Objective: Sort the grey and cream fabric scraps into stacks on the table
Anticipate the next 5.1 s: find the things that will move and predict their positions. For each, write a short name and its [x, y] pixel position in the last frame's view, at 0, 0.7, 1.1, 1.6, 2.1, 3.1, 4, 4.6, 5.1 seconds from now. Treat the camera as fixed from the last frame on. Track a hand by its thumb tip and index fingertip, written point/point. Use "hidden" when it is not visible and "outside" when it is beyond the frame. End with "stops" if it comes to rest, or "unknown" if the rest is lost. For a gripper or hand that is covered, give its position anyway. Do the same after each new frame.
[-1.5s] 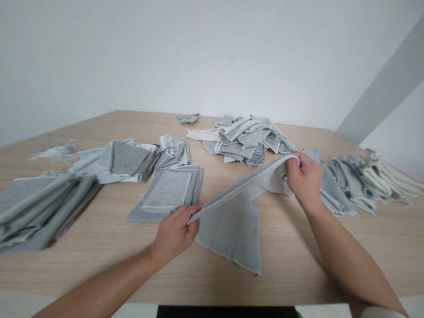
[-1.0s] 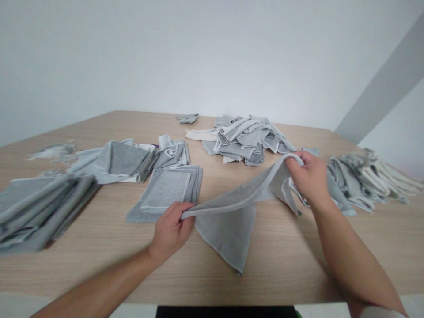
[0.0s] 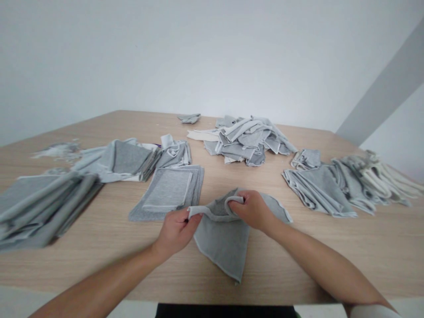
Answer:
grey fabric piece with light edging: [233, 230] [241, 222] [244, 220] [246, 219] [246, 219] [242, 226] [235, 221] [236, 214] [238, 216]
left hand: [199, 215]/[200, 222] [211, 224]/[210, 229] [213, 228]/[218, 229] [211, 234]/[217, 227] [207, 243]/[219, 229] [205, 247]/[209, 242] [206, 227]/[208, 225] [198, 213]/[206, 208] [202, 247]/[199, 248]
right hand: [232, 203]/[238, 211] [219, 217]/[225, 219] [216, 224]/[216, 223] [210, 233]/[211, 222] [218, 229]/[216, 225] [221, 244]/[220, 245] [242, 221]/[243, 217] [262, 198]/[261, 194] [266, 187]/[263, 187]

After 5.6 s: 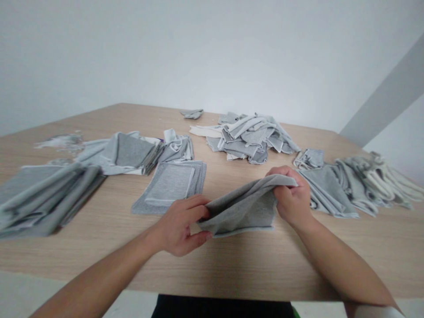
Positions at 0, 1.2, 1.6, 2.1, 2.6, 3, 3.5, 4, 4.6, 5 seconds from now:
grey fabric piece with light edging: [244, 209] [244, 213] [245, 215] [241, 215] [242, 212] [244, 212] [243, 216] [240, 219] stops
left hand: [208, 232]/[207, 223] [220, 218]/[238, 211] [223, 218]/[237, 203] [221, 227]/[227, 220] [211, 221]/[216, 220] [217, 227]/[224, 224] [214, 227]/[227, 202] [217, 210]/[225, 206] [222, 231]/[233, 216] [223, 233]/[231, 218]
right hand: [274, 187]/[270, 184] [262, 198]/[260, 197] [257, 203]/[255, 200] [259, 200]/[256, 198] [275, 184]/[271, 182] [275, 184]/[272, 183] [270, 193]/[267, 190] [267, 197]/[262, 194] stops

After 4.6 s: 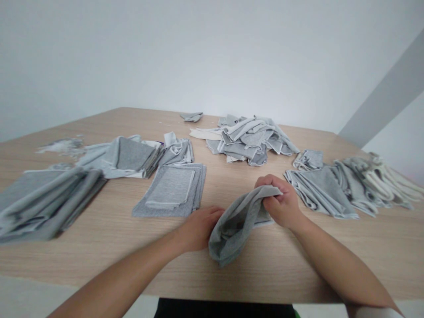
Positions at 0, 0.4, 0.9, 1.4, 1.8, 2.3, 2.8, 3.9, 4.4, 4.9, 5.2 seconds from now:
left hand: [222, 233]/[233, 218] [224, 236]/[232, 220] [224, 237]/[233, 219] [220, 219]/[231, 211] [216, 216]/[226, 211] [214, 226]/[221, 207] [221, 240]/[223, 211] [220, 250]/[227, 216] [218, 261]/[232, 223] [219, 231]/[231, 223] [218, 223]/[230, 211]
right hand: [266, 199]/[261, 196] [266, 199]/[261, 196] [267, 199]/[261, 196] [265, 201]/[260, 198] [264, 201]/[261, 199] [264, 202]/[260, 199] [263, 203]/[259, 200] [259, 204]/[255, 202] [258, 205]/[254, 203] stops

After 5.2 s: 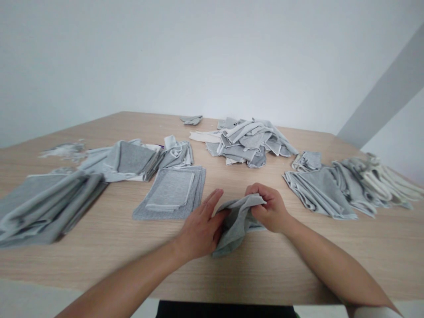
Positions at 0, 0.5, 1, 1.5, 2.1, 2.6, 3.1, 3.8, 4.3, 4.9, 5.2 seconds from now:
grey fabric piece with light edging: [237, 222] [235, 225] [236, 223] [239, 218] [237, 217] [237, 212] [237, 209] [241, 207] [242, 205] [245, 212] [244, 213]
left hand: [218, 225]/[229, 213] [216, 237]/[228, 221] [217, 239]/[222, 233] [212, 232]/[220, 232] [209, 221]/[210, 221] [205, 210]/[205, 208] [205, 207]/[203, 199] [217, 213]/[221, 200] [232, 246]/[241, 232] [230, 255]/[240, 243] [231, 258]/[242, 246]
right hand: [254, 208]/[250, 206] [249, 212]/[245, 209] [253, 208]/[250, 205] [257, 199]/[255, 198] [260, 193]/[256, 192] [263, 186]/[261, 185] [264, 184]/[263, 184] [257, 181]/[257, 183] [260, 181]/[260, 185] [260, 182]/[262, 177] [241, 191]/[239, 179]

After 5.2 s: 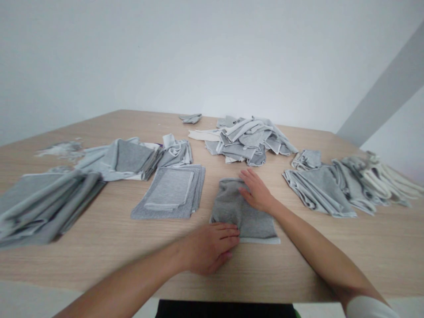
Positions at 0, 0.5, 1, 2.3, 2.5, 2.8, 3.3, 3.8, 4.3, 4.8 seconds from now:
left hand: [231, 257]/[242, 245] [232, 254]/[242, 244] [232, 262]/[244, 249] [230, 268]/[242, 263] [230, 268]/[241, 262] [230, 268]/[242, 263] [228, 252]/[244, 245] [231, 252]/[242, 242] stops
right hand: [240, 190]/[238, 177] [232, 207]/[227, 192] [237, 195]/[231, 188] [246, 185]/[244, 183] [249, 184]/[247, 182] [250, 183]/[250, 182] [252, 182]/[251, 181] [253, 183]/[260, 179] [255, 186]/[256, 186] [254, 185]/[254, 187]

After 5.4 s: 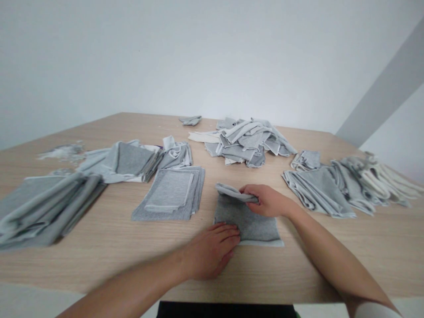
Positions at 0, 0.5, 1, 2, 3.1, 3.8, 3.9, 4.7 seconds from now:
grey fabric piece with light edging: [246, 216] [243, 221] [244, 228] [243, 228] [244, 227] [244, 228] [245, 221] [247, 209]
left hand: [232, 254]/[243, 242] [234, 255]/[245, 241] [234, 260]/[239, 248] [236, 269]/[235, 252] [237, 269]/[244, 244] [235, 266]/[238, 248] [234, 262]/[239, 242] [229, 263]/[241, 236]
right hand: [251, 206]/[241, 199] [250, 238]/[244, 237] [233, 225]/[227, 222] [226, 243]/[229, 228] [239, 207]/[238, 209] [247, 211]/[248, 210] [247, 205]/[249, 205] [250, 191]/[251, 192]

